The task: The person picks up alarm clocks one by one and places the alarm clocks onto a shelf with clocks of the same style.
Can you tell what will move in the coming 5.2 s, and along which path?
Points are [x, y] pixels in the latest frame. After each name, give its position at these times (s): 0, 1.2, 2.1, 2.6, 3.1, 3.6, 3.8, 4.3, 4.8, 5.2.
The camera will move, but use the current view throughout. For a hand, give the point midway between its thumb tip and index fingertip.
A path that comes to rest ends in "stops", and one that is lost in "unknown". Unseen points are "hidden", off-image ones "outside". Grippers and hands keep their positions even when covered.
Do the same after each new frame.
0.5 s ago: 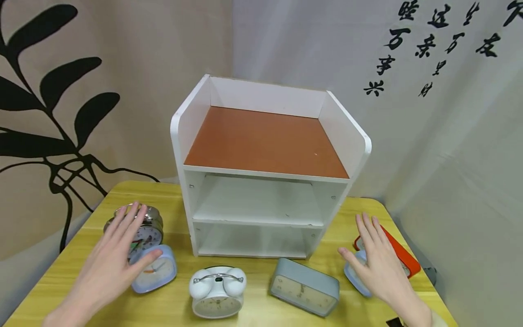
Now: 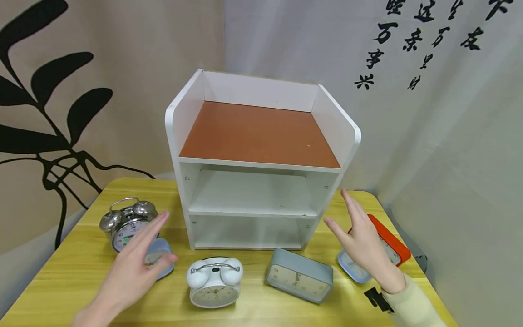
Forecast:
white twin-bell alarm clock: [214, 282] [214, 282] [214, 282] [215, 282] [213, 275] [207, 260] [204, 253] [204, 236] [211, 206] [214, 183]
left hand: [170, 234] [213, 269] [212, 274] [212, 276] [210, 271] [203, 258] [202, 252] [200, 232] [206, 205] [204, 183]
right hand: [328, 204] [314, 195] [312, 200] stops

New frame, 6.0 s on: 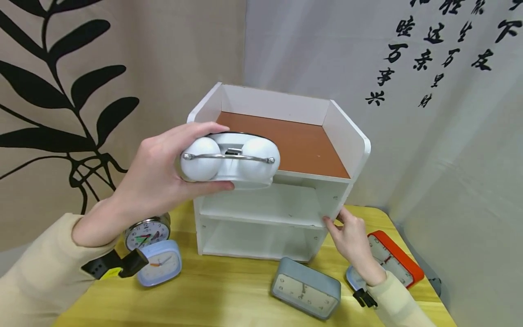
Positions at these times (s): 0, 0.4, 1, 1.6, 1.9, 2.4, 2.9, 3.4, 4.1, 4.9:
white twin-bell alarm clock: [231, 161] [238, 145] [240, 123] [247, 122] [244, 125] [241, 124] [240, 122] stops
left hand: [222, 159] [231, 141] [234, 111] [243, 108] [241, 111] [236, 107] [233, 102] [234, 99] [233, 99] [202, 84]

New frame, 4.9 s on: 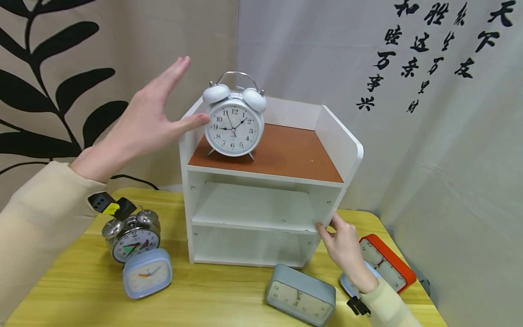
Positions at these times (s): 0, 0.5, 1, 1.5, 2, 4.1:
left hand: [196, 88] [155, 121] [134, 157] [129, 186] [128, 208] [123, 226]

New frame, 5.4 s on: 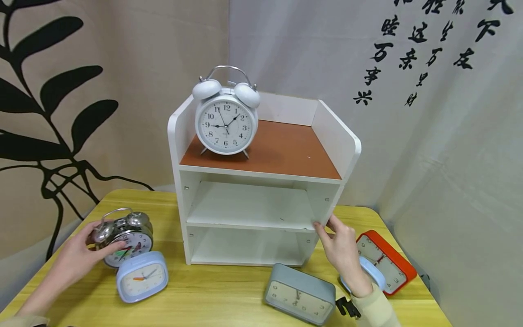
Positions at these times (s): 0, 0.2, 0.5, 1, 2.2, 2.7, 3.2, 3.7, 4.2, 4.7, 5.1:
chrome twin-bell alarm clock: [126, 240] [120, 238] [111, 232] [98, 217] [117, 216] [173, 218] [221, 208] [250, 199] [277, 182] [302, 152] [316, 130]
left hand: [113, 230] [109, 230] [97, 225] [83, 209] [100, 214] [157, 218] [208, 207] [239, 196] [263, 179] [288, 146] [307, 120]

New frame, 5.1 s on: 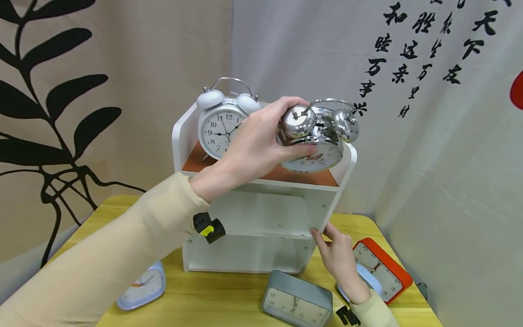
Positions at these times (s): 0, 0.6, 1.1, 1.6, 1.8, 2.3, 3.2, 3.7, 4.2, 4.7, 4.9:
left hand: [306, 128] [309, 129] [309, 130] [307, 123] [306, 120] [302, 115] [304, 115] [306, 106] [323, 110] [296, 137] [281, 144]

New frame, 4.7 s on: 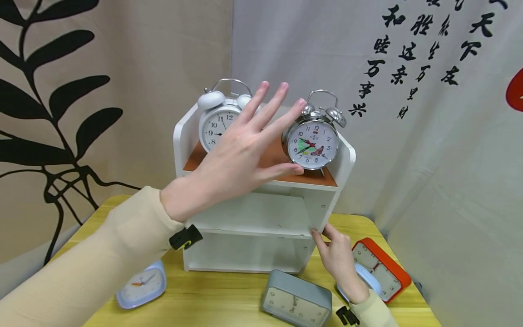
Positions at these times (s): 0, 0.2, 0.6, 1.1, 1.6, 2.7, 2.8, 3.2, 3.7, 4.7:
left hand: [297, 137] [282, 144] [254, 147] [202, 156] [168, 178] [151, 238] [151, 244] [149, 255] [143, 264] [143, 271]

